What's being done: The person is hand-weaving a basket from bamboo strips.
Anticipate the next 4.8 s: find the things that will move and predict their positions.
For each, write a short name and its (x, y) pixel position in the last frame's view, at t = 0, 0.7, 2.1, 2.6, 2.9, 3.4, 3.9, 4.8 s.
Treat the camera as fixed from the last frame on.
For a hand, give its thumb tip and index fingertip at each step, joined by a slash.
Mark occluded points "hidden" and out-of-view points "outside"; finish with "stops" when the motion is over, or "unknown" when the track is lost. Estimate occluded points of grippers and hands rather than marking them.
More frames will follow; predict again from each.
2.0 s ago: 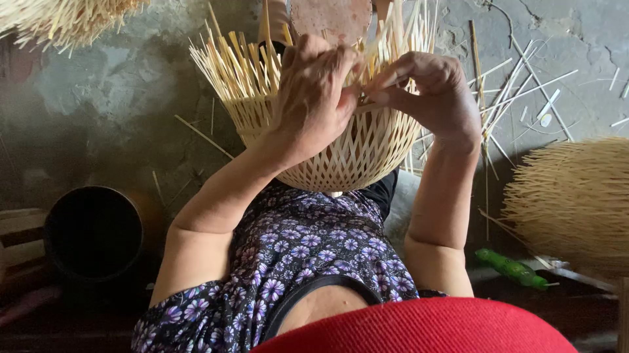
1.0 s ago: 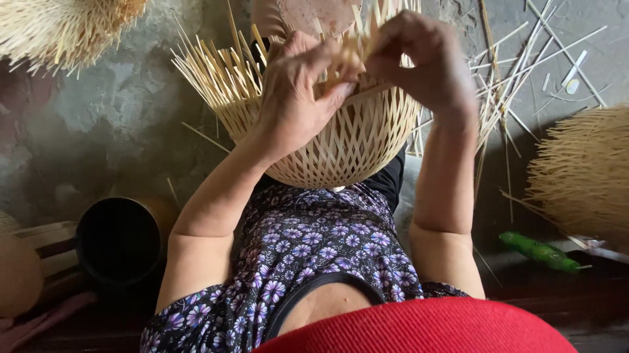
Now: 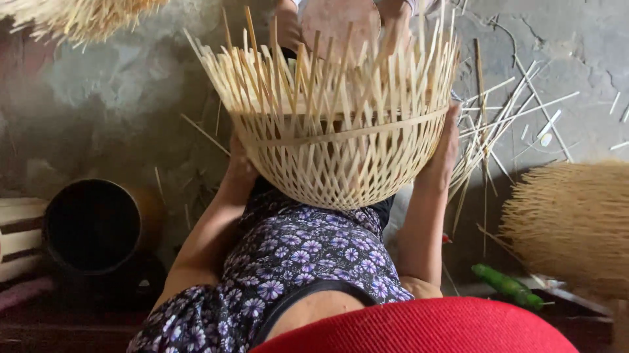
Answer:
thin bamboo hoop: (344, 134) (341, 125) (352, 123) (353, 125) (353, 125) (357, 124) (358, 121) (363, 120)
left hand: (237, 119)/(259, 112) (324, 104)/(301, 60) (348, 105)/(337, 99) (347, 111)/(335, 93) (344, 103)/(338, 93) (357, 107)/(347, 99) (363, 105)/(355, 96) (362, 97)/(355, 70)
right hand: (457, 110)/(434, 90) (344, 93)/(341, 84) (368, 85)/(366, 76) (343, 89)/(352, 62) (361, 84)/(366, 81) (360, 82)/(366, 74) (372, 81)/(375, 62) (389, 84)/(391, 81)

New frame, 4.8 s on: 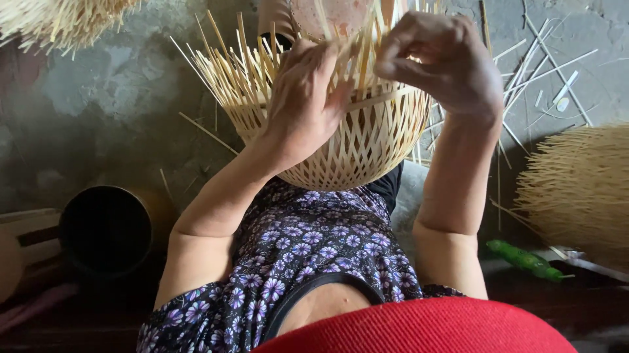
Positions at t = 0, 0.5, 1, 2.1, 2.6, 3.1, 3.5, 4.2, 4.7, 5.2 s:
woven bamboo basket: (329, 118) (328, 118) (332, 118) (337, 118) (325, 125) (317, 132) stops
thin bamboo hoop: (359, 104) (370, 99) (374, 102) (340, 122) (323, 115) (325, 119) (335, 117) (335, 121) (329, 124) (337, 119)
round wooden mold: hidden hidden hidden (335, 100) (321, 107) hidden hidden hidden hidden hidden
left hand: (355, 79)/(344, 51) (363, 73)/(360, 52) (372, 86)/(365, 49) (249, 116)/(264, 103) (243, 87)/(238, 72) (323, 104)/(298, 67) (326, 109)/(313, 106) (329, 114)/(313, 113) (322, 128)/(307, 122) (337, 99)/(321, 86)
right hand: (382, 64)/(384, 61) (385, 55)/(390, 42) (399, 75)/(405, 67) (461, 80)/(445, 61) (391, 83)/(393, 64) (325, 107)/(346, 68) (347, 87)/(350, 78) (331, 87)/(333, 71) (326, 93)/(331, 92) (343, 86)/(343, 70)

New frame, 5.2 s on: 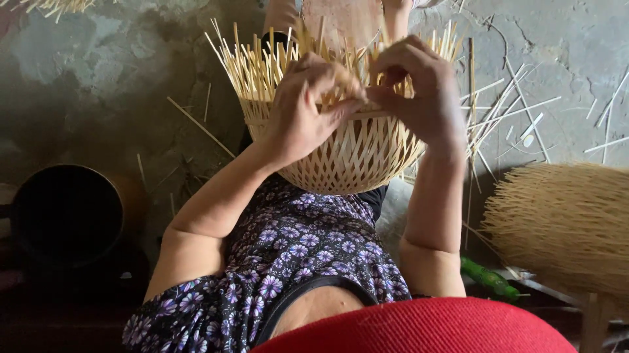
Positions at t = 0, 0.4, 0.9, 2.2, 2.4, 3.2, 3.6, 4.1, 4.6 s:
thin bamboo hoop: (362, 115) (363, 114) (361, 113) (366, 112) (366, 114) (366, 114) (365, 115) (330, 114) (344, 141)
round wooden mold: hidden hidden hidden hidden hidden hidden hidden (334, 96) (348, 95)
left hand: (363, 96)/(353, 80) (363, 90)/(357, 87) (365, 97)/(357, 65) (379, 92)/(371, 26) (376, 97)/(371, 18) (368, 94)/(366, 29) (375, 104)/(374, 91) (199, 60)/(170, 32) (232, 100)/(255, 86)
right hand: (372, 84)/(376, 68) (372, 73)/(381, 61) (378, 83)/(388, 77) (385, 91)/(397, 89) (390, 97)/(402, 93) (396, 103)/(407, 97) (378, 76)/(381, 60) (454, 87)/(440, 75) (465, 106)/(447, 88)

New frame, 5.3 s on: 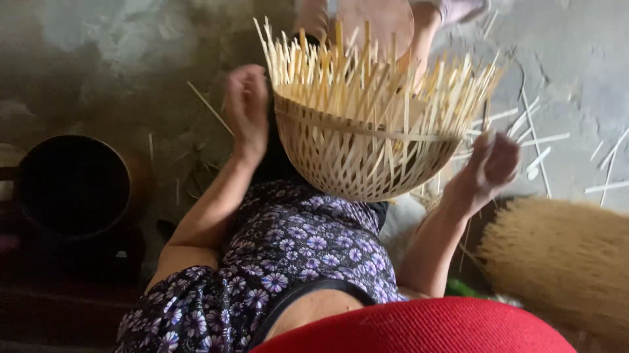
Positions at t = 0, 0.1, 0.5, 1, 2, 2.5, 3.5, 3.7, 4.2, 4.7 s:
woven bamboo basket: (366, 129) (367, 127) (360, 123) (354, 121) (364, 127) (364, 128) (354, 124) stops
thin bamboo hoop: (366, 132) (367, 126) (366, 118) (356, 119) (369, 121) (374, 128) (383, 121) (384, 123) (380, 130) (385, 128)
round wooden mold: (366, 110) (370, 109) hidden hidden (375, 105) (384, 108) (375, 99) stops
left hand: (256, 77)/(257, 72) (283, 91)/(284, 87) (358, 121)/(351, 81) (355, 113)/(368, 79) (365, 103)/(361, 92) (367, 106)/(361, 88) (361, 123)/(354, 116) (361, 126)/(351, 114) (366, 131)/(349, 123) (369, 128)/(352, 119)
right hand: (475, 136)/(484, 138) (448, 143)/(457, 144) (383, 106)/(389, 93) (378, 119)/(387, 99) (405, 108)/(414, 109) (420, 150)/(424, 147) (432, 131)/(432, 123) (432, 130)/(431, 123) (433, 136)/(431, 137) (374, 159)/(385, 163)

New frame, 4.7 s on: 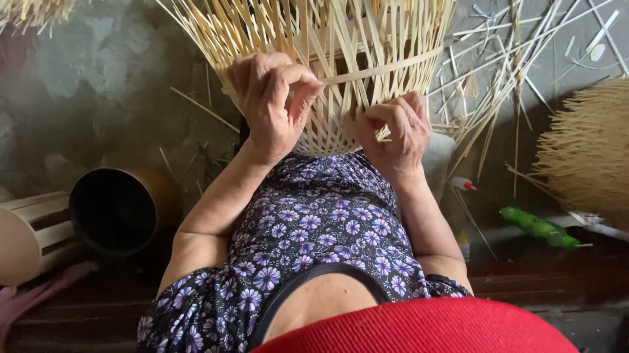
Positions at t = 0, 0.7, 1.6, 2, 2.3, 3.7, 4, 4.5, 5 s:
woven bamboo basket: (329, 76) (320, 74) (317, 75) (322, 76) (323, 74) (328, 74) (332, 74) (338, 75) (342, 76)
thin bamboo hoop: (359, 75) (329, 86) (332, 81) (346, 98) (346, 157) stops
round wooden mold: (334, 41) (316, 43) (314, 41) (333, 36) (347, 32) (340, 30) (346, 27) (349, 29) (359, 29)
left hand: (329, 84)/(308, 80) (325, 89)/(304, 87) (326, 85)/(308, 80) (335, 56)/(328, 41) (347, 48)/(335, 30) (359, 76)/(352, 69) (360, 79)/(352, 30) (362, 88)/(358, 82) (362, 78)/(357, 69)
right hand: (358, 114)/(367, 117) (334, 65)/(344, 14) (350, 49)/(367, 57) (359, 47)/(368, 50) (367, 48)/(377, 42) (383, 42)/(391, 21) (390, 43)/(406, 34) (387, 41)/(403, 26) (430, 65)/(441, 60)

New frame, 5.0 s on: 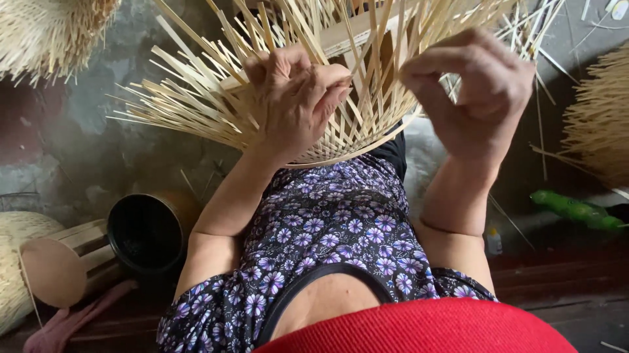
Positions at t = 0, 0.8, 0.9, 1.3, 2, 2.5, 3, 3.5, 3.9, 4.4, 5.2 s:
woven bamboo basket: (329, 86) (327, 84) (328, 85) (320, 95) (308, 101) (297, 101) (291, 103) (315, 105) (361, 105) (357, 104) (360, 90)
thin bamboo hoop: (344, 158) (344, 158) (344, 158) (344, 158) (344, 158) (333, 165) hidden hidden hidden hidden hidden
round wooden mold: (339, 39) (325, 48) (323, 50) (311, 48) (295, 70) (267, 78) (283, 75) (302, 70) (362, 76) (357, 77) (360, 64)
left hand: (348, 86)/(342, 78) (356, 98)/(342, 95) (356, 99)/(339, 97) (358, 103)/(324, 56) (329, 130)/(323, 126) (337, 198)/(324, 193) (279, 165)/(208, 125) (279, 171)/(212, 106) (289, 171)/(233, 110) (292, 179)/(242, 110) (299, 166)/(216, 96)
right hand: (409, 66)/(416, 61) (340, 75)/(342, 39) (335, 76)/(337, 44) (346, 79)/(351, 72) (357, 138)/(378, 90) (356, 147)/(354, 98) (374, 177)/(395, 81) (408, 171)/(457, 71) (478, 155)/(541, 70) (508, 134)/(588, 9) (571, 160)/outside

